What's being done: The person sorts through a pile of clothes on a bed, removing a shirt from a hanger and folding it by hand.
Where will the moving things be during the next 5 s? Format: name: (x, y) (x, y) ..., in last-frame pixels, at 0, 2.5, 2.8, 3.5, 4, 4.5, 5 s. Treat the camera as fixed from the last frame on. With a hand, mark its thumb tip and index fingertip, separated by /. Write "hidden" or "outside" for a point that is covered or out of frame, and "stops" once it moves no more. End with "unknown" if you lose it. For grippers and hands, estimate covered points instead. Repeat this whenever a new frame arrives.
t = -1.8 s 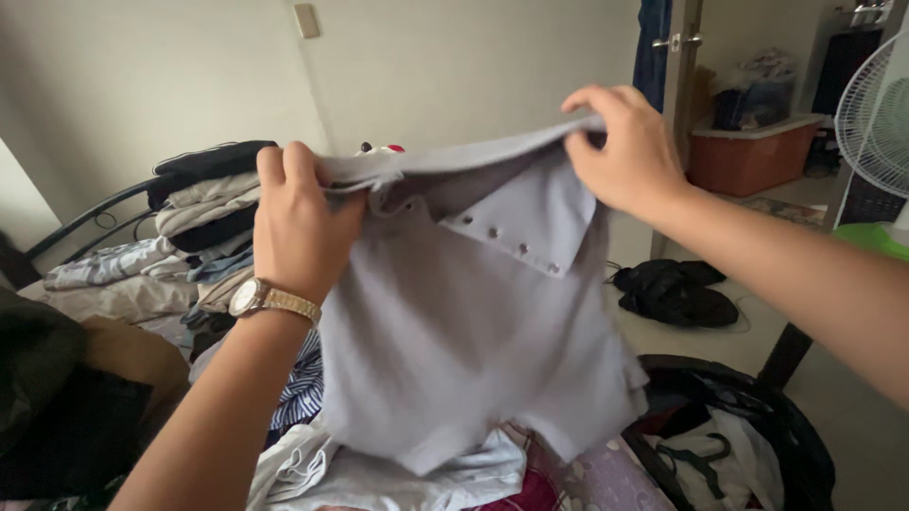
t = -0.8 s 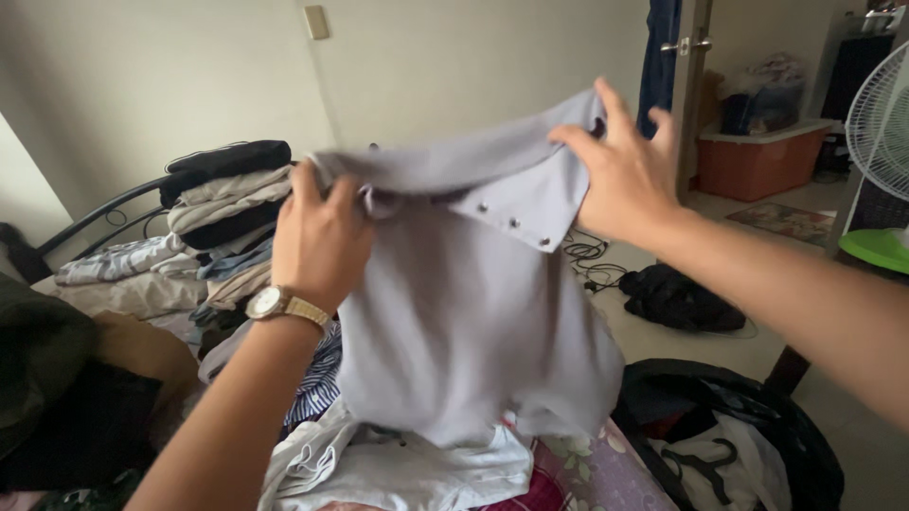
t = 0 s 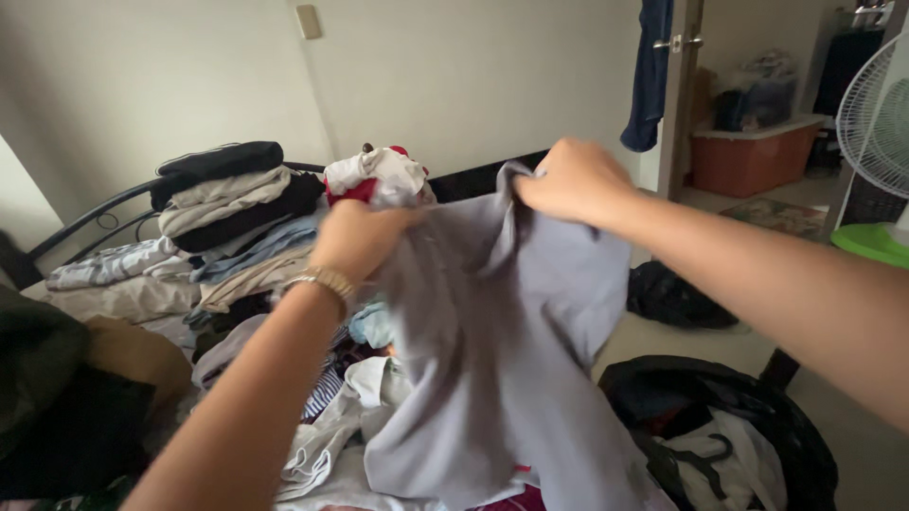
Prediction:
lavender-grey long-sleeved top: (497, 341) (508, 326) (458, 299) (319, 342) (378, 438) (367, 439) (367, 439)
left hand: (413, 212)/(389, 233) (496, 382)/(454, 342) (437, 352)/(408, 326) (247, 382)/(250, 351) (316, 473)/(309, 435) (315, 471)/(288, 442) (316, 469)/(291, 443)

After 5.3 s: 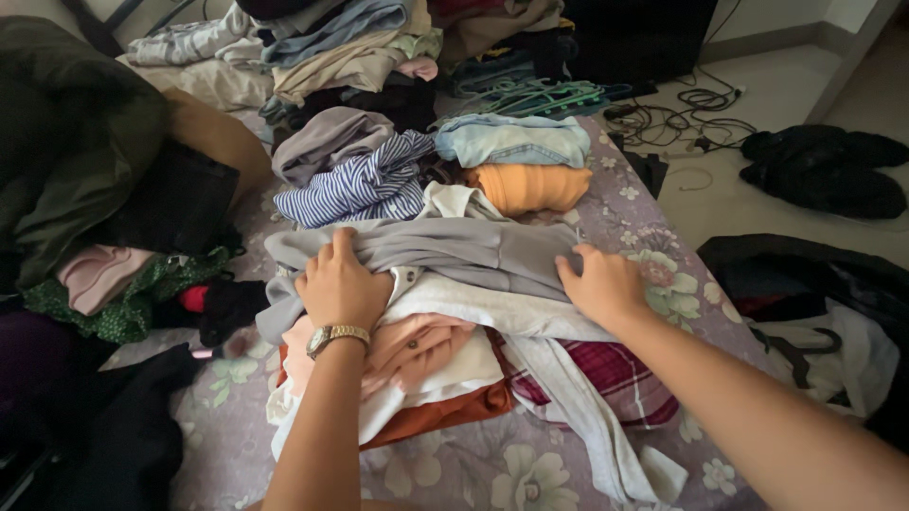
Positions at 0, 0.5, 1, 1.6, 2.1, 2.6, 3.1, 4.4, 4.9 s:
lavender-grey long-sleeved top: (433, 251) (436, 252) (431, 249) (434, 253) (411, 246) (397, 236) (389, 238) (355, 241) (354, 238)
left hand: (384, 269)/(354, 238) (384, 270)/(352, 240) (383, 269)/(350, 239) (351, 280)/(316, 247) (283, 197)/(275, 199) (275, 198)/(269, 186) (277, 177)/(277, 198) (310, 180)/(316, 182) (275, 195)/(268, 171)
right hand: (564, 259)/(579, 251) (569, 266)/(574, 252) (568, 266)/(571, 252) (565, 273)/(568, 260) (571, 271)/(568, 260) (570, 270)/(568, 259) (572, 272)/(569, 261) (359, 255)/(365, 195) (391, 246)/(392, 238)

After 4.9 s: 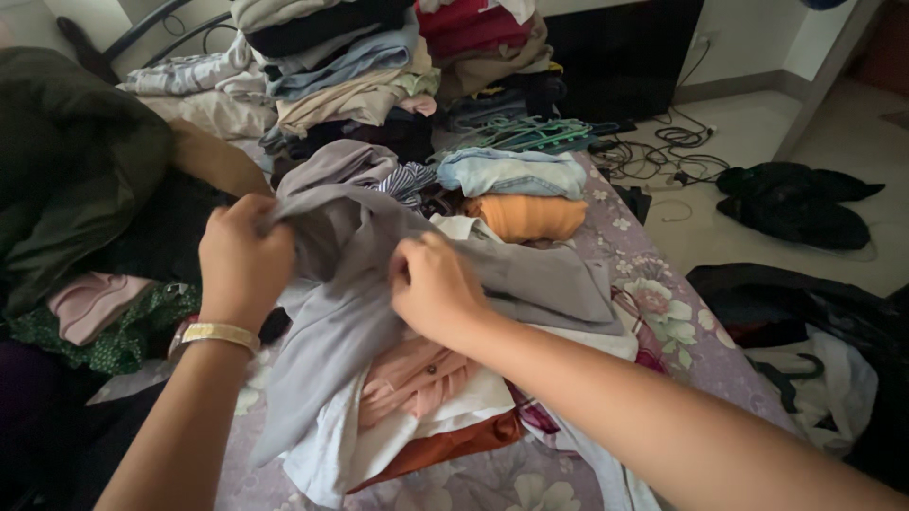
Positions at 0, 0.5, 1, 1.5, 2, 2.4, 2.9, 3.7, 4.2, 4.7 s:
lavender-grey long-sleeved top: (362, 270) (368, 273) (377, 275) (377, 276) (386, 255) (389, 284) (381, 259) (384, 262) (384, 278) (364, 274)
left hand: (286, 228)/(279, 204) (267, 204)/(304, 213) (278, 189)/(334, 191) (331, 222)/(334, 223) (335, 202)/(356, 202) (372, 248)/(377, 251) (350, 214)/(362, 223) (351, 216)/(367, 229) (356, 239)/(319, 292) (334, 264)/(335, 258)
right hand: (398, 278)/(400, 270) (400, 290)/(420, 273) (418, 271)/(437, 269) (414, 262)/(431, 254) (410, 287)/(432, 247) (425, 267)/(425, 254) (397, 274)/(418, 293) (378, 295)/(361, 313) (357, 324)/(329, 334) (364, 290)/(353, 306)

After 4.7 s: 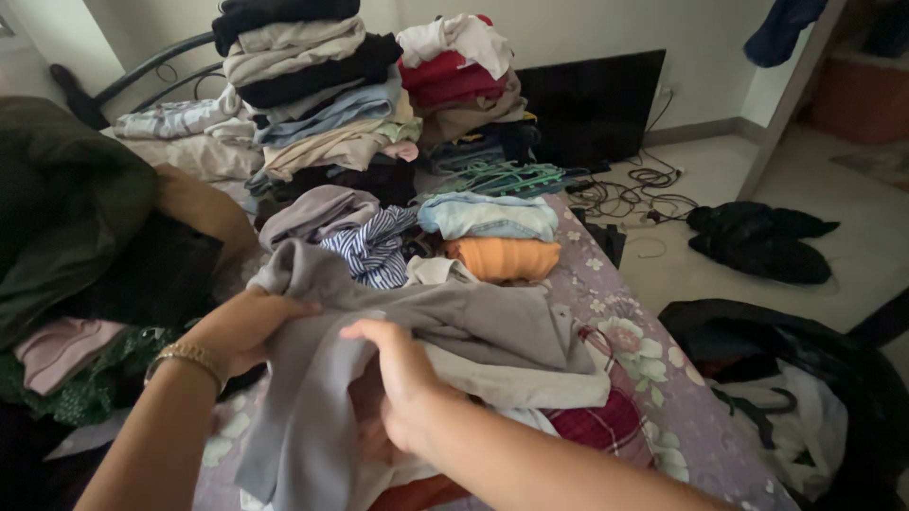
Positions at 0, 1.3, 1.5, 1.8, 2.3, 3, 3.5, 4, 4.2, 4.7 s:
lavender-grey long-sleeved top: (348, 315) (358, 316) (351, 338) (354, 331) (354, 331) (350, 330) (350, 319) (359, 324) (360, 326) (372, 322)
left hand: (319, 306)/(319, 299) (259, 292)/(285, 329) (281, 338)/(302, 359) (288, 359)/(316, 372) (316, 343)/(329, 325) (313, 303)/(334, 313) (297, 273)/(324, 271) (327, 318)/(343, 328) (331, 310)/(342, 312) (334, 270)/(331, 258)
right hand: (348, 332)/(338, 349) (355, 331)/(335, 348) (362, 316)/(335, 332) (370, 280)/(346, 287) (385, 273)/(345, 285) (360, 301)/(347, 321) (381, 273)/(363, 291) (397, 253)/(385, 268) (392, 264)/(382, 279) (393, 263)/(381, 278)

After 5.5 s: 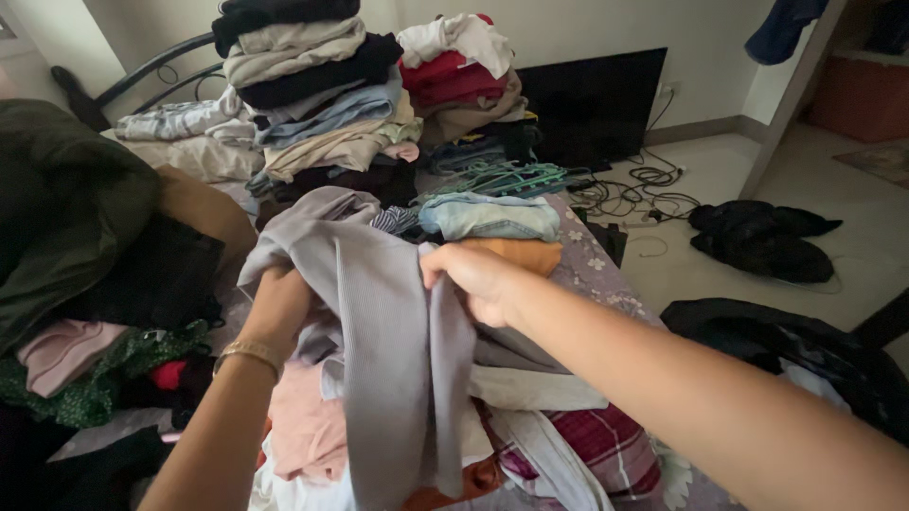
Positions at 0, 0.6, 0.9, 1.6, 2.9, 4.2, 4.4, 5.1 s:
lavender-grey long-sleeved top: (391, 312) (396, 324) (404, 335) (397, 321) (433, 334) (465, 320) (484, 307) (527, 257)
left hand: (316, 260)/(320, 252) (328, 248)/(366, 286) (334, 253)/(358, 296) (334, 229)/(363, 233) (362, 297)/(332, 307) (387, 213)/(385, 185) (411, 213)/(395, 184) (436, 164)/(416, 153)
right hand: (425, 279)/(426, 285) (413, 278)/(402, 305) (414, 288)/(399, 318) (425, 265)/(407, 298) (427, 279)/(413, 296) (412, 236)/(433, 207) (442, 245)/(448, 219) (604, 153)/(584, 137)

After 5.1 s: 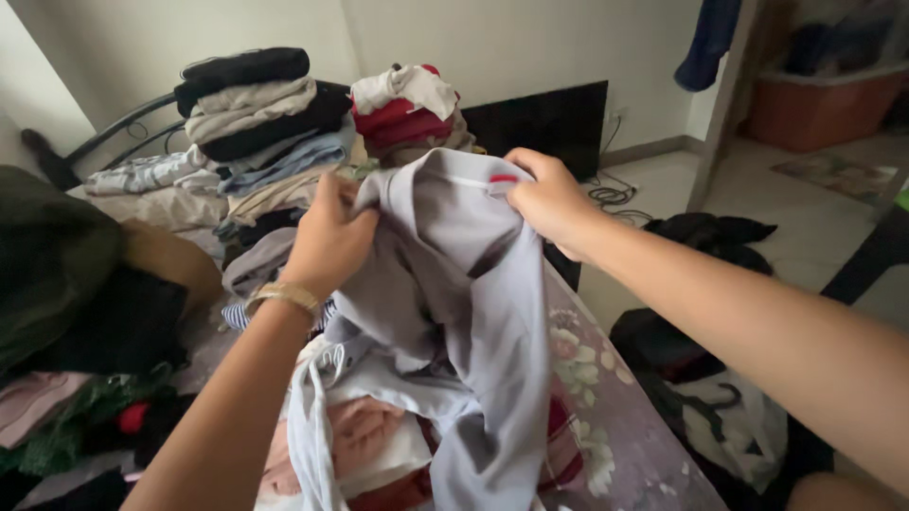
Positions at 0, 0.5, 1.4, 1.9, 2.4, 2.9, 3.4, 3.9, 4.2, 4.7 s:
lavender-grey long-sleeved top: (454, 291) (449, 315) (435, 279) (431, 240) (446, 256) (418, 256) (433, 265) (430, 272) (439, 287) (477, 290)
left hand: (369, 216)/(352, 207) (311, 199)/(308, 205) (281, 163)/(246, 178) (267, 107)/(254, 140) (232, 127)/(228, 137) (187, 134)/(184, 149) (202, 153)/(199, 180) (205, 183)/(220, 196) (209, 180)/(232, 194) (404, 131)/(422, 140)
right hand: (512, 200)/(497, 187) (538, 227)/(522, 213) (521, 175)/(521, 172) (571, 39)/(580, 72) (580, 57)/(596, 93) (582, 132)/(583, 122) (576, 120)/(572, 133) (606, 107)/(602, 125) (607, 101)/(600, 122) (459, 124)/(462, 121)

